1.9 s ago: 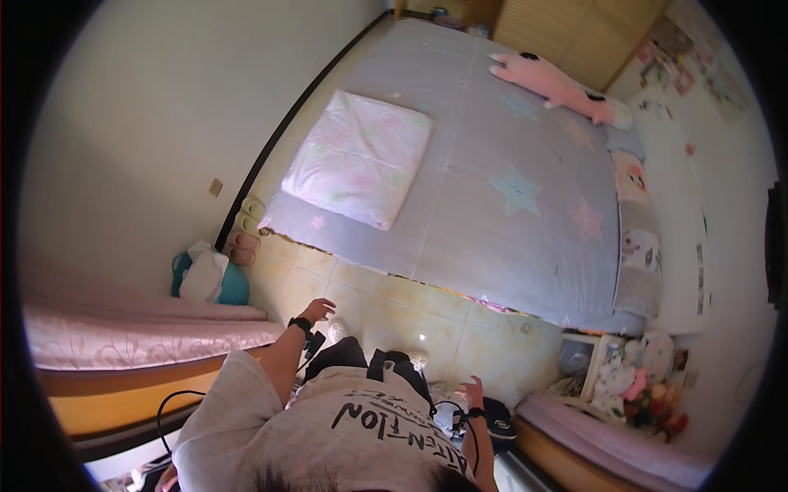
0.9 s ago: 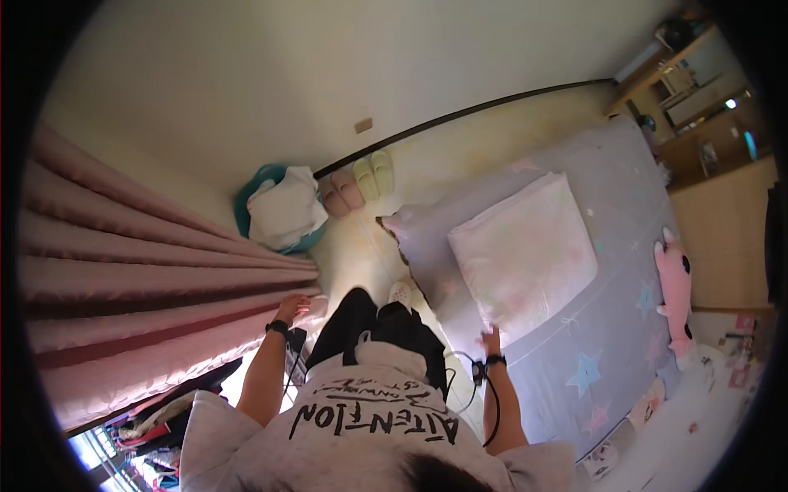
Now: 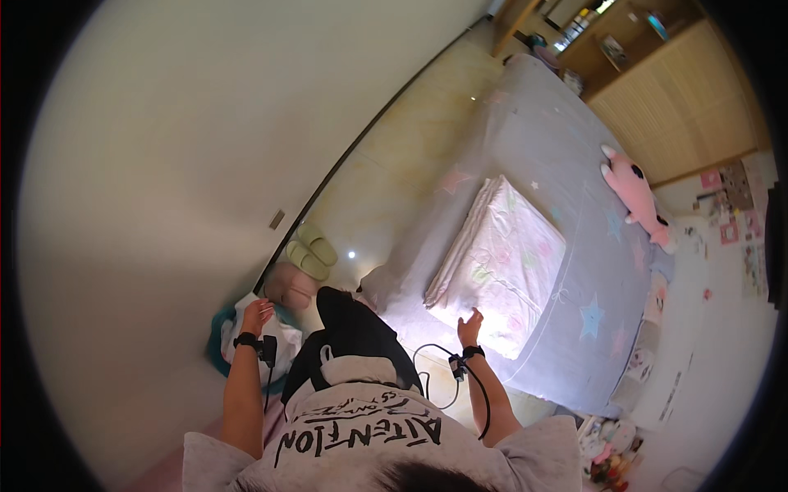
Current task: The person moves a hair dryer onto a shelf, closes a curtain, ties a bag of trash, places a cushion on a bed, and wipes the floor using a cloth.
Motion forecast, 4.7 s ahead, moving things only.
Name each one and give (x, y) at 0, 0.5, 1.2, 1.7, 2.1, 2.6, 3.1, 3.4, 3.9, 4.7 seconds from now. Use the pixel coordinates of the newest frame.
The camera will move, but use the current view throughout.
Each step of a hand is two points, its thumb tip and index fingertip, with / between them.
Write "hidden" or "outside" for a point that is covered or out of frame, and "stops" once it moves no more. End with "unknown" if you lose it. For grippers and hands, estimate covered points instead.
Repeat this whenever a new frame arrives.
left hand: (258, 300)/(265, 297) (256, 263)/(258, 268) (361, 103)/(362, 111) (422, 48)/(422, 47) (423, 37)/(423, 35) (457, 20)/(458, 17) (515, 19)/(514, 17) (534, 30)/(533, 28) (572, 42)/(573, 42) (595, 56)/(599, 57)
right hand: (459, 318)/(473, 305) (504, 332)/(506, 340) (457, 130)/(451, 131) (487, 175)/(483, 178) (495, 129)/(491, 132) (536, 97)/(535, 100) (510, 78)/(507, 81) (531, 79)/(529, 80) (555, 82)/(557, 86) (551, 64)/(548, 67)

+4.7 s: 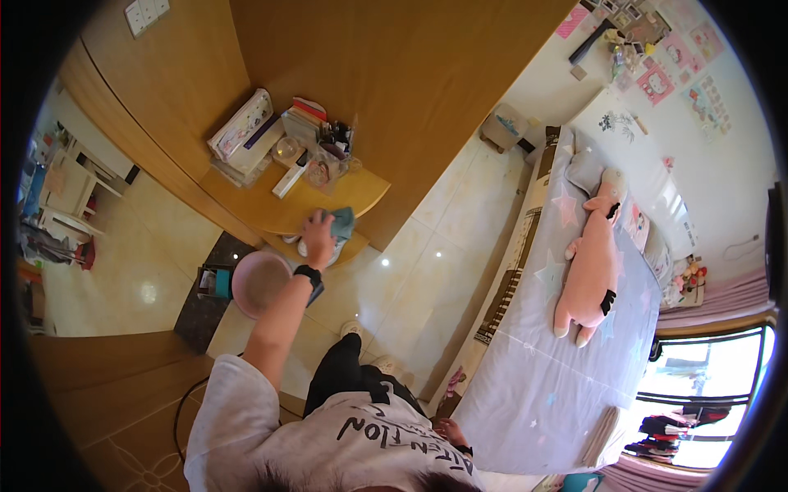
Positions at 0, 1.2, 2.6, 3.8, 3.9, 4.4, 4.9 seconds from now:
teal cleaning cloth: (340, 224) (393, 306) (457, 374) (482, 443) (481, 463) (492, 475) (405, 417)
left hand: (330, 233)/(329, 218) (383, 293)/(382, 277) (454, 363)/(456, 356) (476, 431)/(479, 426) (475, 449)/(479, 446) (482, 462)/(485, 457) (398, 401)/(398, 393)
right hand: (440, 418)/(438, 416) (420, 441)/(417, 437) (304, 428)/(301, 429) (358, 486)/(355, 483) (349, 487)/(346, 483) outside outside

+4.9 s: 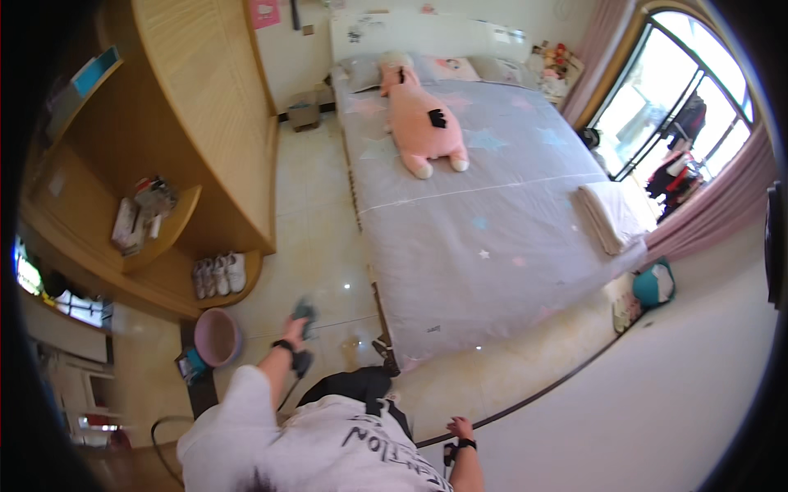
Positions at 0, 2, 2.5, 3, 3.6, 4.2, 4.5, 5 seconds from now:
teal cleaning cloth: (304, 316) (257, 157) (277, 102) (278, 81) (319, 107) (332, 116) hidden hidden
left hand: (308, 318)/(308, 314) (258, 155)/(257, 157) (277, 100)/(277, 102) (278, 79)/(277, 82) (277, 113)/(277, 118) (278, 113)/(274, 122) (281, 108)/(278, 119) (280, 120)/(286, 129)
right hand: (450, 417)/(448, 415) (362, 183)/(361, 190) (323, 105)/(320, 109) (288, 74)/(289, 79) (317, 102)/(320, 107) (327, 111)/(327, 116) stops

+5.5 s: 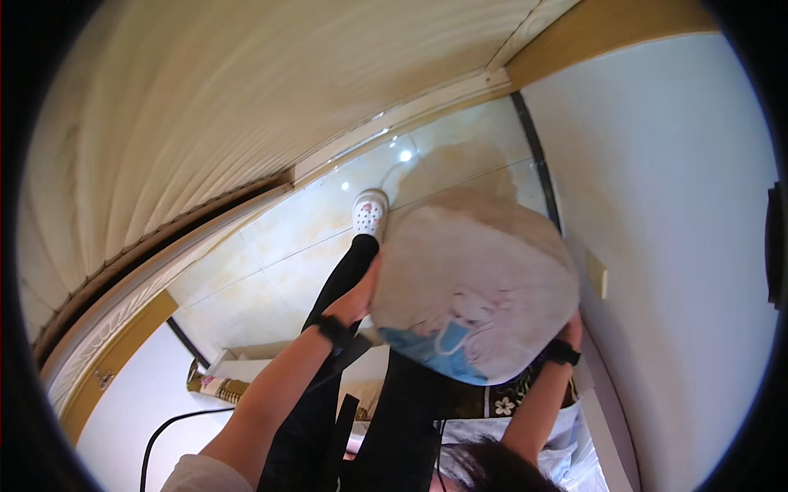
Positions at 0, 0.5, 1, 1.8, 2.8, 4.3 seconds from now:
teal cleaning cloth: hidden (361, 439) (154, 449) (106, 419) (110, 378) (163, 432)
beige cube stool with cartoon girl print: (474, 289) (283, 414) (187, 450) (159, 445) (153, 401) (180, 441)
left hand: (388, 246)/(414, 249) (242, 378)/(260, 370) (203, 438)/(208, 426) (197, 460)/(202, 444) (183, 417)/(186, 400) (195, 447)/(197, 439)
right hand: (558, 288)/(554, 275) (354, 443)/(359, 403) (150, 449)/(140, 423) (105, 419)/(109, 411) (107, 385)/(112, 382) (168, 438)/(175, 441)

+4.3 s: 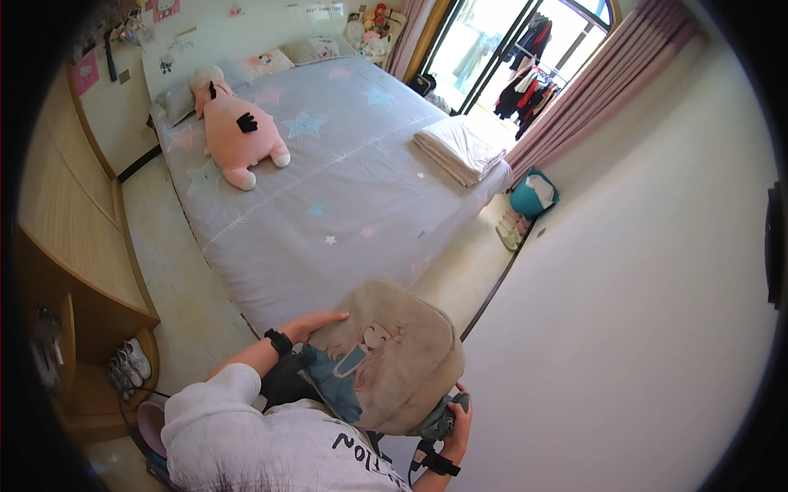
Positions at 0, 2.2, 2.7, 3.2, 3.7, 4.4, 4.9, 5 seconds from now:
teal cleaning cloth: (443, 418) (580, 199) (574, 167) (563, 141) (539, 115) (498, 95) (472, 117) (467, 126)
beige cube stool with cartoon girl print: (383, 359) (548, 184) (545, 158) (536, 135) (514, 116) (485, 99) (462, 123) (458, 131)
left hand: (347, 313)/(351, 324) (537, 162)/(535, 169) (534, 140)/(532, 148) (527, 120)/(522, 126) (504, 105)/(499, 112) (480, 95)/(476, 101) (456, 120)/(452, 129) (452, 126)/(448, 135)
right hand: (450, 402)/(457, 384) (579, 188)/(577, 189) (571, 157)/(569, 159) (559, 132)/(558, 134) (534, 108)/(532, 109) (491, 89)/(488, 91) (463, 112)/(462, 116) (458, 121)/(458, 125)

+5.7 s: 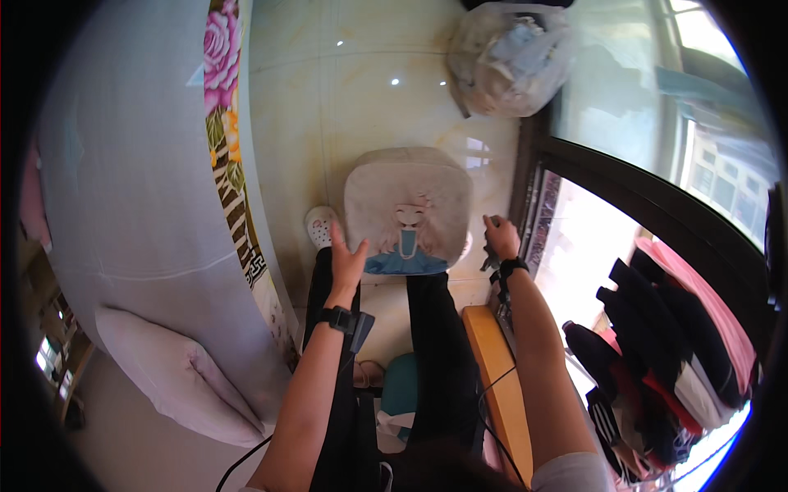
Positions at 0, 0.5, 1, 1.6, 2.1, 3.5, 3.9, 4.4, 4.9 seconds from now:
teal cleaning cloth: (491, 250) (496, 392) (452, 428) (436, 429) (425, 430) (404, 420) (415, 418) (409, 416) (405, 426)
right hand: (485, 216)/(490, 224) (523, 356)/(524, 349) (489, 413)/(498, 401) (456, 419)/(461, 411) (460, 416)/(466, 407) (434, 412)/(437, 405) (444, 409)/(450, 398) (444, 406)/(450, 397) (441, 416)/(448, 405)

